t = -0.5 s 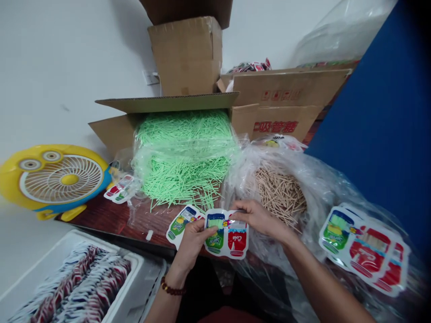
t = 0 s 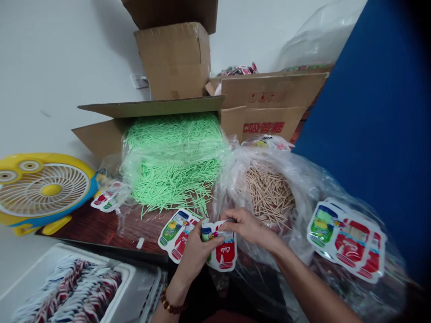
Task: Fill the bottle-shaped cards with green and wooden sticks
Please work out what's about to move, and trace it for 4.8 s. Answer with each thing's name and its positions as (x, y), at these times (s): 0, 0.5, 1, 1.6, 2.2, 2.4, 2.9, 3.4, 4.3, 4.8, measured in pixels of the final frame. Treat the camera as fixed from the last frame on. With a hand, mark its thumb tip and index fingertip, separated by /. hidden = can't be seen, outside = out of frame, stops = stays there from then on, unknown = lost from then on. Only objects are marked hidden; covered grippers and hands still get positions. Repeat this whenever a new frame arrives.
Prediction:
bottle-shaped card pouch: (218, 245) (231, 252) (229, 256) (222, 257) (223, 257) (224, 257) (224, 256) (225, 257) (239, 262) (242, 270)
bunch of wooden sticks: hidden hidden hidden hidden hidden hidden hidden (270, 209) (284, 203) (253, 218)
left hand: (222, 235)/(216, 224) (236, 241)/(233, 246) (233, 244)/(229, 247) (228, 245)/(224, 247) (227, 244)/(225, 245) (228, 244)/(225, 246) (227, 244)/(225, 246) (228, 244)/(225, 246) (242, 246)/(241, 249) (243, 252)/(247, 247)
right hand: (221, 227)/(223, 230) (235, 230)/(241, 236) (275, 197)/(274, 201) (268, 207)/(266, 205) (270, 197)/(265, 196) (263, 206)/(263, 208) (267, 206)/(266, 204) (266, 208)/(264, 210) (288, 195)/(286, 196) (254, 210)/(250, 210)

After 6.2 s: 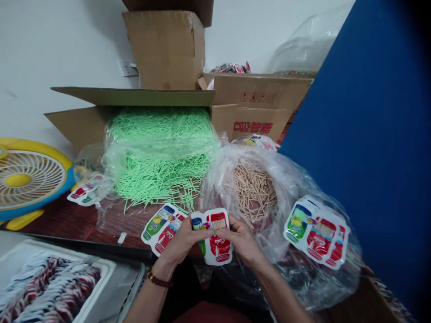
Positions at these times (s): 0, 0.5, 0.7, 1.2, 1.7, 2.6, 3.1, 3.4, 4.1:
bottle-shaped card pouch: (211, 237) (209, 237) (210, 237) (212, 239) (205, 240) (215, 255) (212, 264) (217, 260) hidden
bunch of wooden sticks: (218, 224) (216, 226) (217, 227) (218, 229) (212, 229) (225, 242) (221, 251) (226, 248) hidden
left hand: (215, 231)/(213, 221) (213, 223)/(214, 225) (215, 222)/(215, 226) (215, 233)/(214, 229) (211, 231)/(208, 230) (210, 236)/(209, 230) (213, 247)/(213, 249) (219, 245)/(219, 244) (271, 249)/(269, 234)
right hand: (217, 232)/(215, 221) (215, 237)/(215, 226) (218, 235)/(220, 231) (218, 237)/(217, 231) (237, 223)/(235, 226) (219, 252)/(218, 241) (219, 261)/(215, 249) (224, 254)/(221, 244) unknown

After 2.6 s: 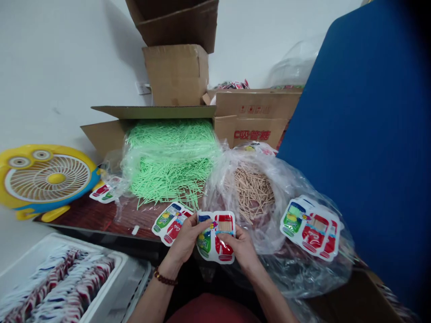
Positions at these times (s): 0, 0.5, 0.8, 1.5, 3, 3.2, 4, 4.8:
bottle-shaped card pouch: (216, 237) (214, 244) (218, 241) hidden (309, 230) (309, 230) (320, 241) (318, 233)
stack of filled bottle-shaped card pouches: (312, 228) (312, 228) (312, 228) (312, 228) (309, 228) (309, 228) (319, 233) (313, 225)
left hand: (212, 220)/(211, 217) (214, 229)/(215, 231) (219, 228)/(219, 229) (264, 233)/(263, 222) (292, 233)/(299, 207) (291, 234)/(289, 203) (307, 235)/(305, 208) (315, 225)/(302, 204)

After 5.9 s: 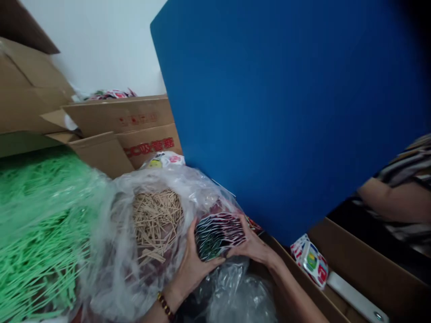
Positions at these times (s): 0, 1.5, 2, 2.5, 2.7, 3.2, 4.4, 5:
stack of filled bottle-shaped card pouches: (220, 235) (219, 229) (219, 232) (217, 234) (216, 228) (171, 253) hidden hidden
left hand: (221, 253)/(195, 218) (221, 251)/(201, 219) (221, 262)/(201, 221) (219, 259)/(201, 221) (217, 251)/(201, 219) (162, 295)/(150, 234) unknown
right hand: (228, 257)/(229, 214) (222, 247)/(220, 216) unknown

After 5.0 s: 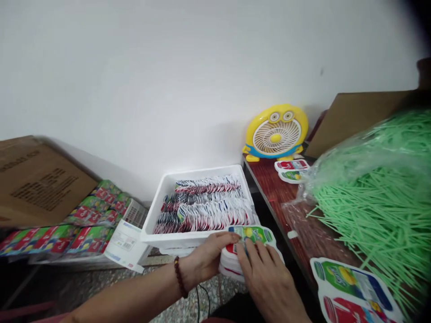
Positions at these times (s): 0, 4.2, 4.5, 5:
left hand: (242, 240)/(242, 240) (366, 277)/(365, 269) (360, 270)/(359, 262) (363, 265)/(355, 262)
right hand: (250, 263)/(239, 244) outside outside outside

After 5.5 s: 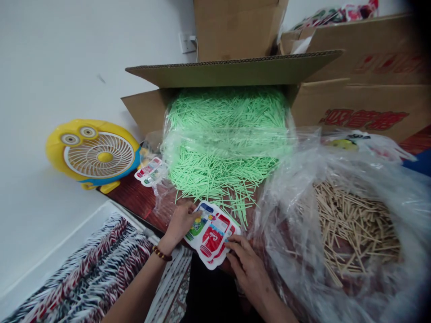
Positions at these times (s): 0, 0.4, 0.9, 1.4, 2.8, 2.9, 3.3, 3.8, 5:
bottle-shaped card pouch: (209, 234) (201, 246) (219, 275) (224, 279) (232, 271) stops
left hand: (202, 210)/(197, 215) (197, 219)/(191, 222) (214, 242)/(207, 250) (217, 248)/(209, 264) (229, 244)/(222, 256) stops
right hand: (232, 254)/(223, 247) (237, 236)/(230, 232) (221, 233)/(226, 241) (240, 205)/(242, 214) (243, 191)/(242, 186) (244, 193)/(244, 187) (240, 187)/(238, 189) (237, 179)/(236, 183) (238, 193)/(234, 194)

